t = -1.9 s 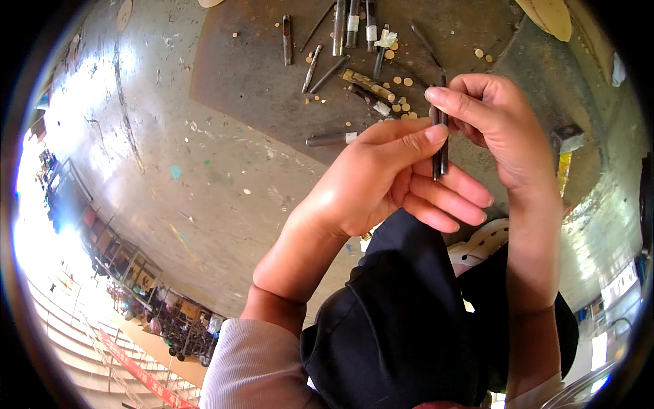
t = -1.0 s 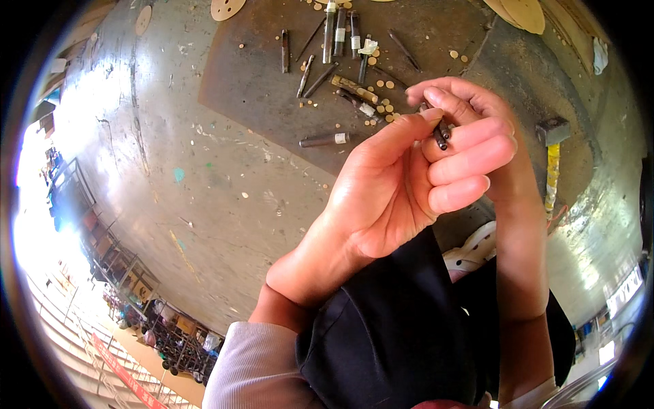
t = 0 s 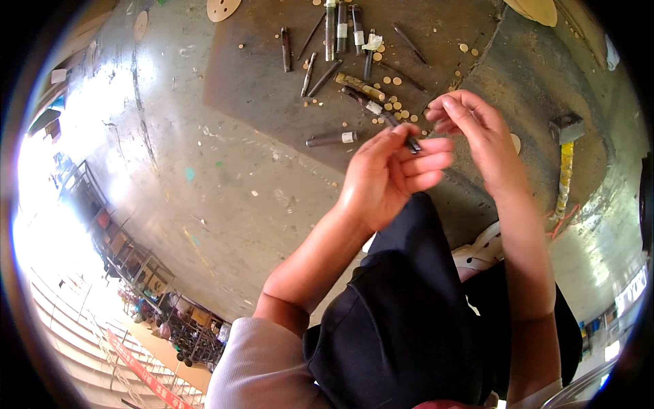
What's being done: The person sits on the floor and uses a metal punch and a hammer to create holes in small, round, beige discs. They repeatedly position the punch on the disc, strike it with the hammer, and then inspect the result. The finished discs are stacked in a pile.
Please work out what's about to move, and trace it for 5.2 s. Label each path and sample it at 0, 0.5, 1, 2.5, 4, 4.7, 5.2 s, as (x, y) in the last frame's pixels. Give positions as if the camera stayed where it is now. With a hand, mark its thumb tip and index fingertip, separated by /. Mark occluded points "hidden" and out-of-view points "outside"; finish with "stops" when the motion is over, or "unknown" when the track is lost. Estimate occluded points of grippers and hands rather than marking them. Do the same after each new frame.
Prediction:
dark metal punch marked 5: (402, 76) (402, 76) (395, 69) (402, 88) (446, 144) (484, 164) (500, 156)
brownish metal punch: (400, 132) (347, 121) (341, 109) (345, 85) (430, 136) (440, 153) (457, 154)
dark metal punch: (405, 131) (353, 121) (347, 109) hidden hidden hidden hidden
thin metal punch: (410, 43) (413, 36) hidden (429, 58) stops
left hand: (394, 127)/(418, 127) (355, 116)/(365, 124) (349, 106)/(356, 116) (348, 91)/(357, 92) (442, 166)/(436, 133) (451, 171)/(452, 130) (454, 130)/(459, 113)
right hand: (444, 100)/(438, 106) (408, 80)/(416, 73) (404, 78)/(413, 74) (408, 94)/(414, 91) (450, 176)/(459, 166) (484, 179)/(475, 175) (515, 133)/(498, 164)

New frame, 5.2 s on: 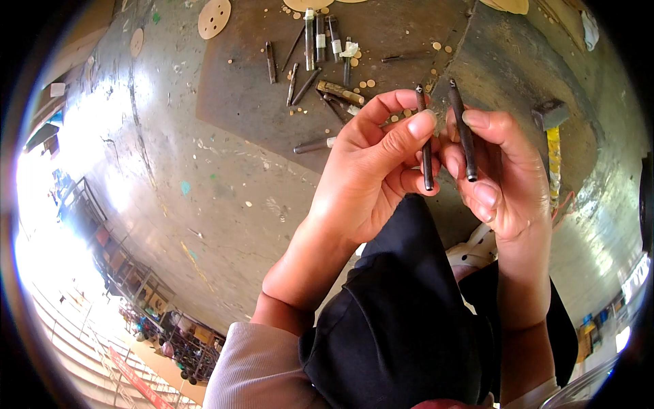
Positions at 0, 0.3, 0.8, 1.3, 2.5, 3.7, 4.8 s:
dark metal punch marked 5: (463, 131) (463, 127) (521, 174) (521, 171) (494, 157) (491, 153) (497, 144)
brownish metal punch: (425, 138) (423, 135) (350, 72) (375, 69) stops
left hand: (415, 113)/(423, 99) (411, 109)/(413, 98) (359, 79)/(339, 70) (455, 173)/(457, 165) (477, 168)/(478, 161) (484, 167)/(487, 153) (491, 145)/(497, 139)
right hand: (479, 109)/(463, 140) (477, 108)/(465, 133) (513, 179)/(515, 172) (513, 176)/(518, 169) (492, 159)/(498, 150) (492, 159)/(498, 148) (549, 152)/(561, 140)

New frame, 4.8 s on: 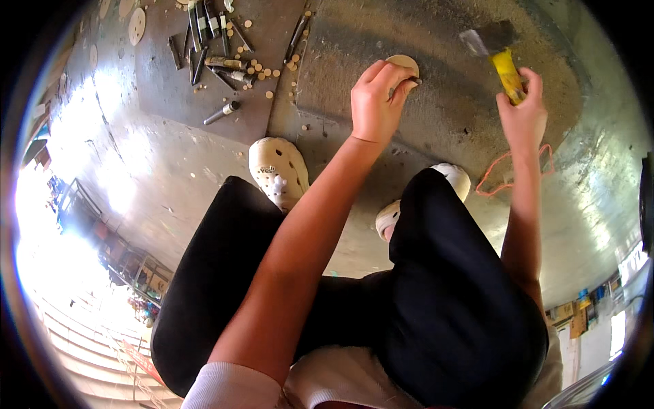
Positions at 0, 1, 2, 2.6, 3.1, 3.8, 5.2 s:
dark metal punch marked 5: (412, 80) (410, 76) (408, 79) (408, 85) (386, 73) (337, 45) (482, 88)
hammer with yellow handle: (504, 63) (473, 144) (481, 143) (460, 148) (513, 85) (502, 85) (502, 85)
small round beige disc: (403, 70) (403, 70) (403, 70) (403, 70) (403, 70) (400, 72) (545, 168)
left hand: (405, 83)/(408, 74) (409, 84)/(407, 76) (410, 84)/(405, 75) (406, 88)/(401, 77) (396, 72)/(388, 69) (323, 42)/(328, 40) (515, 129)/(498, 120)
right hand: (502, 89)/(518, 74) (465, 173)/(477, 158) (457, 168)/(475, 146) (454, 167)/(475, 147) (503, 95)/(523, 94) (411, 79)/(413, 56) (557, 178)/(570, 143)

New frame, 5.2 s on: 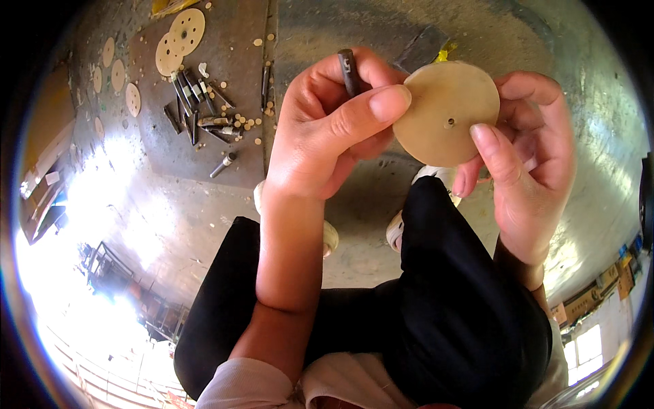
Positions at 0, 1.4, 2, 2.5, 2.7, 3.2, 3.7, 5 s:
dark metal punch marked 5: (350, 78) (361, 97) (371, 97) (386, 101) (386, 100) (387, 89) (404, 87) (429, 102)
small round beige disc: (446, 113) (462, 122) (470, 124) (472, 111) (471, 112) (472, 119) (499, 127) (496, 133)
left hand: (392, 95)/(389, 95) (441, 129)/(406, 109) (453, 131)/(418, 107) (466, 134)/(434, 114) (466, 131)/(431, 110) (453, 116)/(427, 103) (474, 127)/(443, 110) (493, 149)/(461, 88)
right hand: (487, 120)/(492, 79) (483, 133)/(499, 124) (492, 135)/(509, 120) (496, 140)/(517, 120) (499, 128)/(513, 114) (509, 120)/(513, 109) (541, 147)/(530, 71) (526, 145)/(528, 71)

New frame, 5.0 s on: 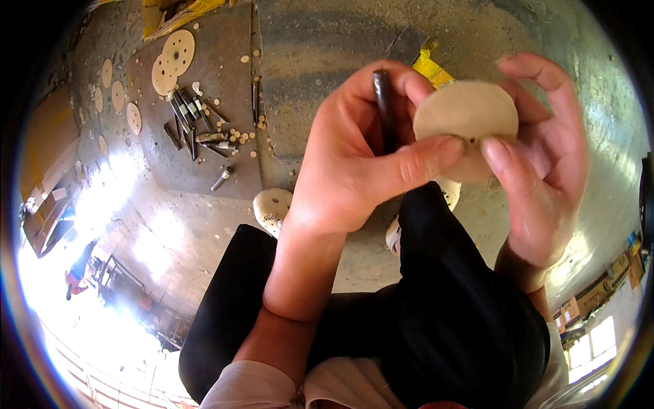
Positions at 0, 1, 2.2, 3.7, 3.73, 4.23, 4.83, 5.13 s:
dark metal punch marked 5: (385, 107) (336, 115) (347, 103) (348, 101) (349, 101) (348, 101) (355, 112) (366, 108)
small round beige disc: (466, 129) (352, 96) stops
left hand: (455, 147)/(421, 87) (338, 119)/(337, 108) (346, 113)/(346, 104) (345, 111)/(344, 103) (345, 111)/(345, 103) (346, 112)/(347, 101) (357, 109)/(358, 100) (360, 105)/(364, 97)
right hand: (494, 138)/(494, 59) (368, 98)/(368, 90) (368, 98)/(370, 89) (369, 97)/(370, 89) (369, 97)/(370, 89) (367, 97)/(370, 89) (431, 99)/(428, 72) (441, 81)/(437, 55)

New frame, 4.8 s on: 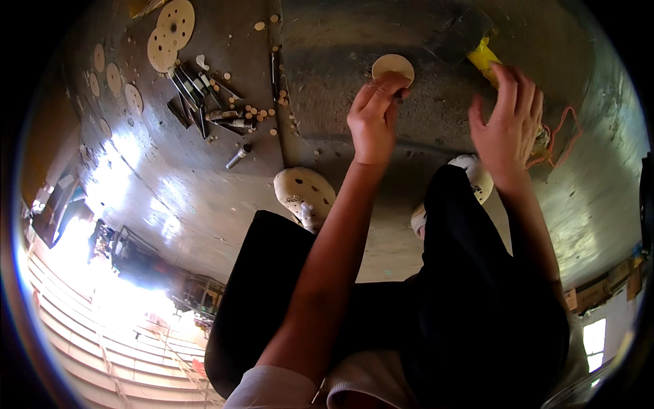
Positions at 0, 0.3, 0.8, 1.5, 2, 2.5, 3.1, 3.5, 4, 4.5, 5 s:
dark metal punch marked 5: (399, 94) (412, 90) (414, 78) (401, 84) (326, 77) (357, 71) (376, 72) (299, 214) (281, 279) (264, 260) (279, 292)
hammer with yellow handle: (483, 58) (488, 56) (468, 140) (465, 151) (502, 120) (506, 83) (494, 81) stops
small round beige disc: (392, 72) (392, 72) (392, 72) (392, 72) (392, 72) (392, 72) (439, 82) (403, 205) (372, 314) (352, 296) (349, 317)
left hand: (400, 90)/(404, 81) (404, 86)/(410, 78) (409, 87)/(411, 74) (394, 85)/(401, 75) (331, 71)/(338, 64) (385, 83)/(362, 84) (410, 115)/(405, 81) (352, 284)/(349, 229) (311, 328)/(336, 302) (286, 301)/(318, 281) (288, 331)/(337, 317)
right hand: (485, 94)/(490, 66) (494, 71)/(497, 43) (459, 167)/(468, 131) (453, 170)/(460, 133) (492, 127)/(504, 113) (502, 93)/(520, 76) (510, 94)/(464, 77) (407, 248)/(391, 194) (380, 364)/(365, 259) (363, 345)/(364, 288) (348, 361)/(383, 299)

